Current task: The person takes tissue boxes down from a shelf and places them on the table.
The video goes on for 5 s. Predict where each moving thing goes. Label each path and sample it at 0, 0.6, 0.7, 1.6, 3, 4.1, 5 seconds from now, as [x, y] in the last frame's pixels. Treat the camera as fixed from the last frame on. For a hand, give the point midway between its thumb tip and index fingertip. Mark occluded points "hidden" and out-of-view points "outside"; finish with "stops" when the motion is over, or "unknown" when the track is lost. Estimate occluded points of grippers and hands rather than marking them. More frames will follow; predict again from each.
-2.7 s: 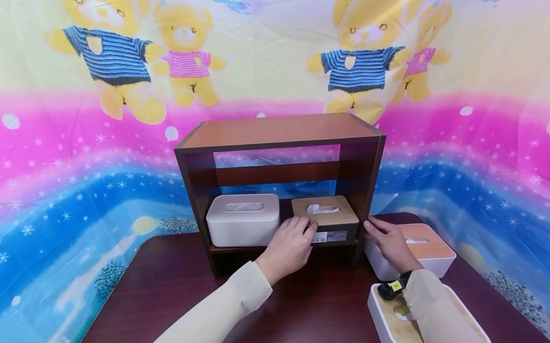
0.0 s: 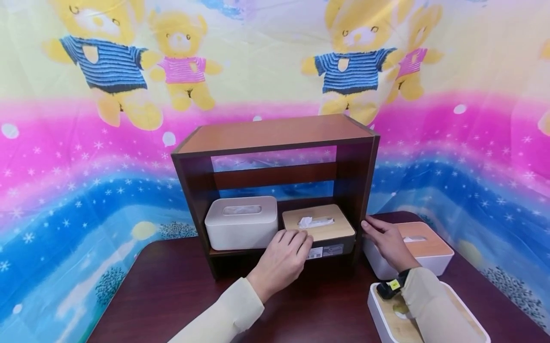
dark tissue box with bamboo lid: [318, 230] [318, 234] [319, 236] [323, 248] [322, 260] [321, 275] [321, 291]
left hand: [310, 245] [310, 250] [311, 252] [313, 265] [309, 280] [307, 297] [308, 311]

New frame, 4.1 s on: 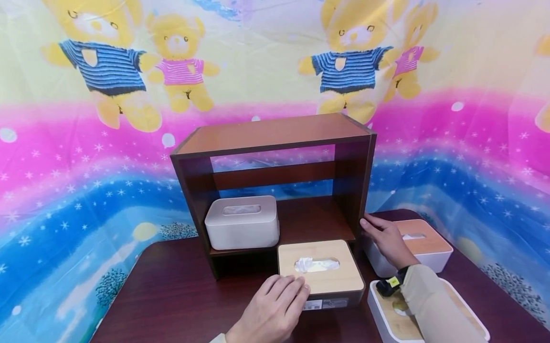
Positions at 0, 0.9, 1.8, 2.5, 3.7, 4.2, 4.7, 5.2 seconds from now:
dark tissue box with bamboo lid: [319, 272] [320, 289] [320, 305] [323, 312] [325, 318] [323, 319] [324, 323] [325, 324]
left hand: [306, 294] [307, 309] [312, 331] [312, 332] [314, 342] outside outside outside

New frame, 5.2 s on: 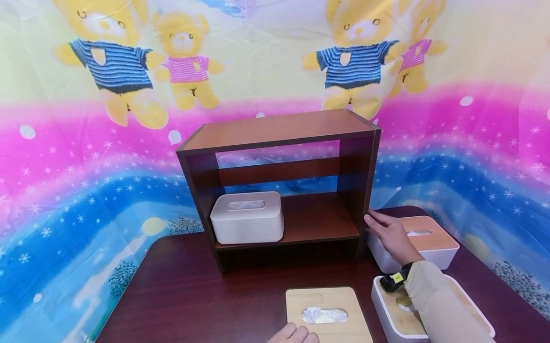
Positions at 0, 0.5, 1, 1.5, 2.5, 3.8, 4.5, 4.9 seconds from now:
left hand: outside outside outside outside outside outside [259, 277] [249, 250]

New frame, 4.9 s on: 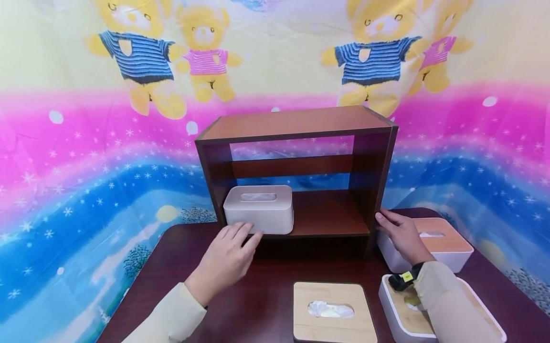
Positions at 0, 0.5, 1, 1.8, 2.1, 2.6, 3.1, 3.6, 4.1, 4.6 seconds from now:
left hand: [260, 241] [253, 228] [251, 219] [252, 222] stops

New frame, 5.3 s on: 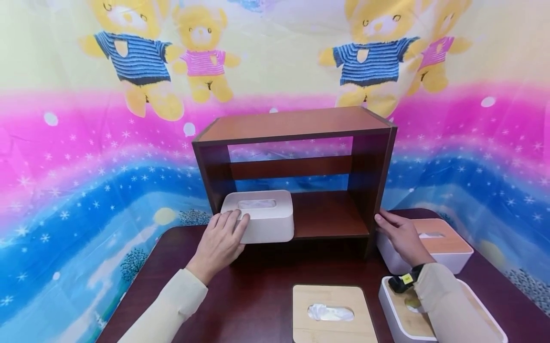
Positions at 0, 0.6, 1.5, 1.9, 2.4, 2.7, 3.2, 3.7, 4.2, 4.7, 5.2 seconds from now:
all-white tissue box: [256, 216] [256, 219] [255, 224] [255, 225] [254, 229] [254, 230] [253, 233] [252, 235] [249, 239] [247, 243] [243, 245]

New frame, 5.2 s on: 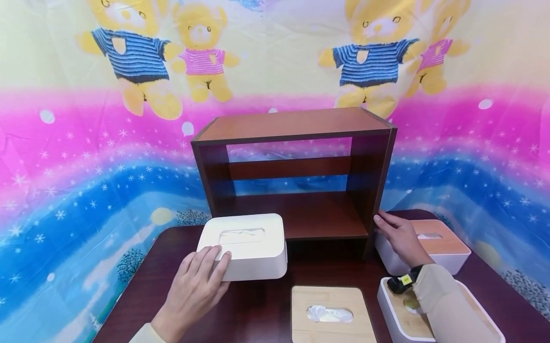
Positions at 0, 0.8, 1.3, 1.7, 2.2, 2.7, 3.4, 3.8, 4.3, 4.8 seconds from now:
all-white tissue box: [242, 246] [237, 251] [232, 256] [228, 260] [225, 265] [219, 272] [214, 282] [214, 289] [212, 297] [216, 303]
left hand: [229, 268] [223, 273] [218, 278] [214, 281] [209, 287] [205, 297] [200, 309] [200, 316] [200, 322] [204, 325]

